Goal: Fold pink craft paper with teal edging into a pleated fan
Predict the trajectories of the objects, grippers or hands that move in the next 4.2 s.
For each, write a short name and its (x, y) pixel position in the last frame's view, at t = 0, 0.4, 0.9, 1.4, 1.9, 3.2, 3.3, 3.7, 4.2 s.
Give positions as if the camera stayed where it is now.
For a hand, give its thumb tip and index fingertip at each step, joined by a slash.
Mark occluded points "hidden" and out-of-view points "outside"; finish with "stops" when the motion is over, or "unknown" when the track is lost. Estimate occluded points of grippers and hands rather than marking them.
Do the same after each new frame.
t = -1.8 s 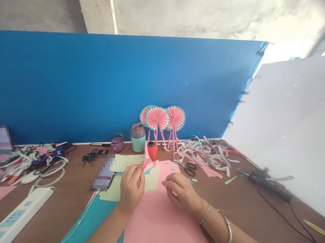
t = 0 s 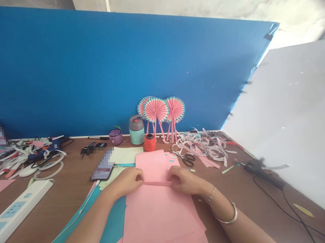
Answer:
left hand: (139, 181)/(142, 186) (136, 184)/(139, 188) (137, 177)/(140, 182) (135, 177)/(140, 181) (136, 175)/(143, 179) (141, 180)/(155, 178) (142, 180)/(156, 179) (146, 181)/(156, 180) (136, 180)/(141, 189)
right hand: (178, 186)/(171, 182) (176, 183)/(172, 183) (170, 175)/(167, 177) (171, 176)/(168, 177) (172, 176)/(166, 175) (171, 180)/(158, 179) (171, 180)/(159, 177) (168, 177)/(160, 177) (173, 179)/(166, 184)

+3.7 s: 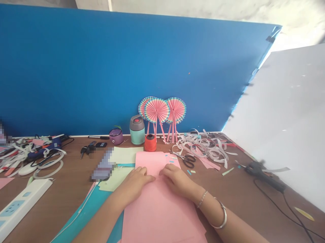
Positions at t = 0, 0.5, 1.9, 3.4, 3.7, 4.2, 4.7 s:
pink paper with teal edging: (152, 165) (152, 167) (158, 161) (153, 166) stops
left hand: (146, 182)/(157, 181) (137, 180)/(141, 189) (141, 167)/(151, 158) (139, 178)/(144, 182) (139, 178)/(143, 182) (139, 178)/(144, 183) (141, 180)/(153, 185)
right hand: (168, 178)/(160, 178) (173, 180)/(166, 185) (173, 179)/(172, 175) (173, 175)/(169, 176) (173, 174)/(169, 175) (172, 174)/(168, 172) (168, 177)/(160, 181)

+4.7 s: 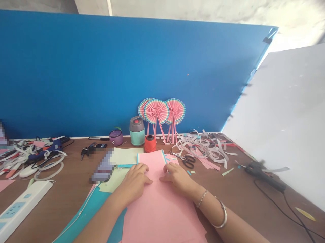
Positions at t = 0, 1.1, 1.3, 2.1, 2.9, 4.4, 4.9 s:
pink paper with teal edging: (153, 165) (150, 161) (151, 156) (155, 167) stops
left hand: (141, 181)/(153, 186) (148, 166)/(148, 177) (142, 169)/(148, 157) (147, 179)/(150, 181) (139, 175)/(146, 176) (147, 179)/(156, 183) (131, 178)/(144, 183)
right hand: (168, 178)/(160, 181) (162, 180)/(159, 178) (171, 177)/(170, 169) (172, 180)/(167, 181) (172, 174)/(168, 175) (165, 178)/(156, 180) (174, 178)/(166, 179)

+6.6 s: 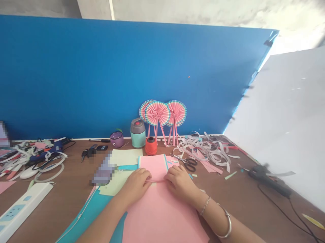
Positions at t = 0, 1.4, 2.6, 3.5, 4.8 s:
pink paper with teal edging: (154, 168) (154, 168) (154, 168) (157, 158) (157, 170)
left hand: (148, 181)/(151, 183) (142, 176)/(145, 180) (133, 177)/(145, 182) (149, 169)/(152, 172) (148, 178)/(155, 180)
right hand: (171, 181)/(166, 183) (172, 176)/(168, 178) (173, 180)/(165, 181) (166, 182)/(159, 182) (171, 180)/(168, 183)

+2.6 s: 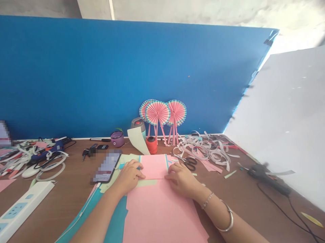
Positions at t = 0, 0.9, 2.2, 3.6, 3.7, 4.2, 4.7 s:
pink paper with teal edging: (154, 167) (157, 157) (157, 169) stops
left hand: (133, 176)/(146, 180) (149, 168)/(152, 171) (149, 177)/(155, 178) (145, 172)/(150, 176) (145, 172)/(150, 176) (145, 173)/(151, 176) (145, 177)/(159, 177)
right hand: (173, 179)/(165, 180) (166, 180)/(159, 180) (171, 179)/(168, 182) (172, 175)/(170, 175) (171, 175)/(170, 174) (171, 175)/(170, 174) (168, 177)/(160, 180)

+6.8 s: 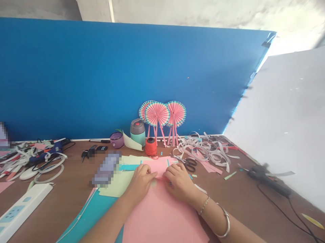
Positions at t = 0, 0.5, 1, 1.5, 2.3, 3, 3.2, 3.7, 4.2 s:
pink paper with teal edging: (155, 168) (156, 170) (155, 170) (155, 169) (156, 170) (155, 170) (155, 168) (150, 160) (155, 166)
left hand: (151, 175)/(160, 174) (146, 178)/(150, 182) (143, 174)/(147, 177) (142, 174)/(145, 176) (143, 174)/(149, 175) (133, 178)/(146, 181) (132, 172)/(144, 169) (154, 169)/(155, 176) (148, 173)/(156, 168)
right hand: (168, 179)/(165, 179) (170, 177)/(167, 178) (172, 174)/(169, 175) (171, 174)/(170, 174) (173, 175)/(168, 174) (175, 179)/(166, 182) (171, 176)/(167, 180) (165, 178)/(159, 179) (168, 177)/(161, 170)

